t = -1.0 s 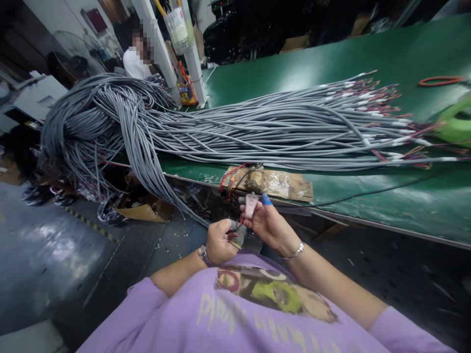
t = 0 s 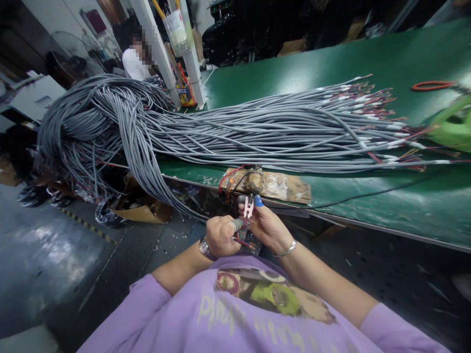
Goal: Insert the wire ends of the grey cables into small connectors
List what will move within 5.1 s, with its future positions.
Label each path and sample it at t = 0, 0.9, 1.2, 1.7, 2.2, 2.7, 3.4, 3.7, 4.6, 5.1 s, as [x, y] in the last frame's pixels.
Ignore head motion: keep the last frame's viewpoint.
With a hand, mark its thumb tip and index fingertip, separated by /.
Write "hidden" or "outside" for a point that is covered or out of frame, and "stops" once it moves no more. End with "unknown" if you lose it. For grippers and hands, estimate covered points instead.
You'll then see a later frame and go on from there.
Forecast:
grey cable bunch with exposed wire ends: [191, 212] [182, 214] [183, 220] [185, 223] [192, 238] [193, 236] [191, 228] stops
left hand: [245, 232]/[243, 226] [232, 219]/[219, 222] [233, 223]/[221, 228] [216, 214]/[230, 213] [258, 262]/[262, 254] [255, 244]/[245, 246] [246, 237]/[240, 242] [244, 235]/[239, 242] [247, 241]/[241, 249] [253, 249]/[243, 251]
right hand: [248, 195]/[245, 203] [257, 205]/[249, 213] [259, 217]/[251, 222] [276, 229]/[268, 229] [249, 263]/[249, 253] [251, 241]/[252, 240] [245, 238]/[253, 242] [245, 239]/[252, 243] [244, 233]/[241, 233] [240, 240]/[244, 243]

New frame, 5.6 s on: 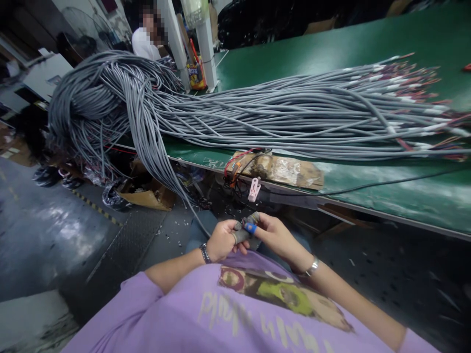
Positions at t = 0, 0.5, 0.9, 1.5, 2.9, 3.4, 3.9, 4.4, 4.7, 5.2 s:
grey cable bunch with exposed wire ends: [194, 211] [193, 211] [194, 209] [193, 204] [193, 202] stops
left hand: [257, 230]/[244, 235] [254, 228]/[244, 235] [249, 222]/[240, 229] [251, 218]/[239, 225] [253, 219]/[240, 227] [251, 216]/[240, 225] [250, 214]/[239, 223] [255, 218]/[241, 226] stops
right hand: [243, 224]/[248, 228] [243, 225]/[247, 227] [245, 221]/[250, 226] [257, 212]/[261, 216] [248, 211]/[249, 213] [245, 215]/[250, 218] [247, 211]/[253, 218] [244, 214]/[246, 213] [242, 216]/[246, 218] [244, 207]/[249, 213]

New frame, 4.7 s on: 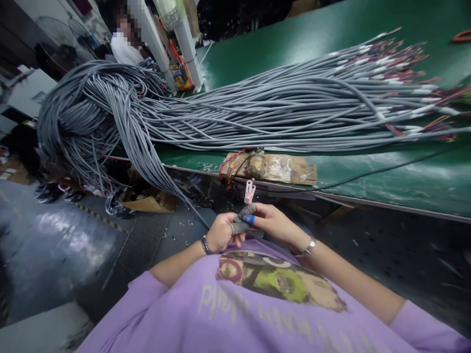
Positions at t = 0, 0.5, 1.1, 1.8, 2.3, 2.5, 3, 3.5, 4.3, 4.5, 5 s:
left hand: [254, 223]/[243, 228] [252, 220]/[243, 229] [247, 215]/[238, 223] [239, 210]/[233, 215] [235, 207]/[230, 215] [236, 210]/[231, 216] [248, 212]/[243, 214] [250, 215]/[244, 216] [248, 210]/[242, 216] [249, 211]/[242, 217] [247, 213]/[240, 220]
right hand: [240, 219]/[245, 219] [242, 209]/[247, 214] [243, 212]/[248, 215] [240, 210]/[245, 215] [242, 215]/[249, 220] [256, 195]/[258, 207] [254, 181]/[251, 199] [252, 177]/[245, 189] [250, 178]/[242, 188] [251, 178]/[245, 187] [255, 181]/[244, 189]

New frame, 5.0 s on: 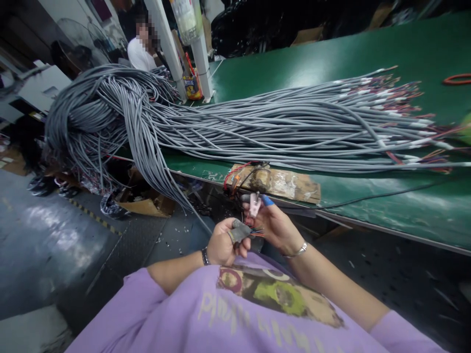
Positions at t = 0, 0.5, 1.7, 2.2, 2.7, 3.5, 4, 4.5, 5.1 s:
left hand: [251, 225]/[242, 231] [253, 220]/[244, 228] [247, 228]/[237, 234] [261, 244]/[249, 245] [256, 230]/[247, 237] [245, 226]/[240, 233] [242, 222]/[236, 227] [245, 227]/[240, 232] [253, 236]/[243, 236]
right hand: [259, 193]/[248, 201] [254, 194]/[248, 200] [265, 201]/[251, 210] [242, 234]/[250, 238] [257, 227]/[254, 225] [245, 225]/[249, 228] [245, 228]/[248, 229] [250, 220]/[251, 219] [242, 228]/[249, 229]

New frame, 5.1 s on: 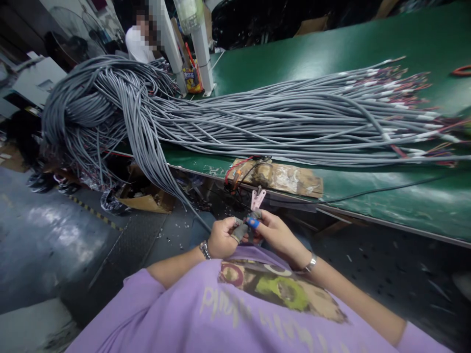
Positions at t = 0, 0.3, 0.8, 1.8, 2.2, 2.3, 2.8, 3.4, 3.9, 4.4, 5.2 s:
left hand: [255, 230]/[245, 231] [248, 221]/[242, 226] [246, 220]/[239, 228] [256, 217]/[249, 221] [255, 218]/[249, 223] [255, 218]/[249, 222] [252, 217]/[245, 223] [254, 217]/[247, 225] [259, 229]/[247, 234] [248, 222]/[243, 229] [256, 218]/[249, 224]
right hand: [244, 222]/[250, 224] [244, 225]/[250, 225] [249, 221]/[249, 223] [260, 181]/[252, 195] [259, 183]/[252, 196] [261, 183]/[250, 197] [260, 190]/[250, 197] [264, 190]/[250, 200] [250, 223]/[252, 224] [261, 203]/[257, 213] [264, 189]/[252, 202]

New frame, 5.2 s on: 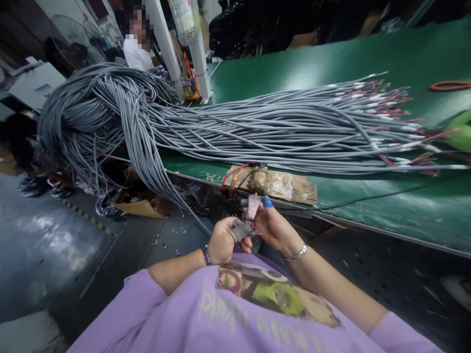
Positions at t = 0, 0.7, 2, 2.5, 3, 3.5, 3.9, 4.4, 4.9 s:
left hand: [252, 225]/[245, 231] [253, 229]/[235, 236] [250, 231]/[237, 237] [253, 233]/[243, 239] [258, 227]/[245, 232] [256, 222]/[245, 231] [256, 230]/[244, 234] [260, 244]/[250, 244] [253, 231]/[243, 234]
right hand: [260, 196]/[248, 208] [256, 198]/[248, 204] [246, 225]/[244, 224] [242, 222]/[245, 224] [259, 197]/[248, 208] [256, 193]/[246, 203] [261, 201]/[247, 212] [245, 229]/[249, 234] [250, 230]/[250, 231]

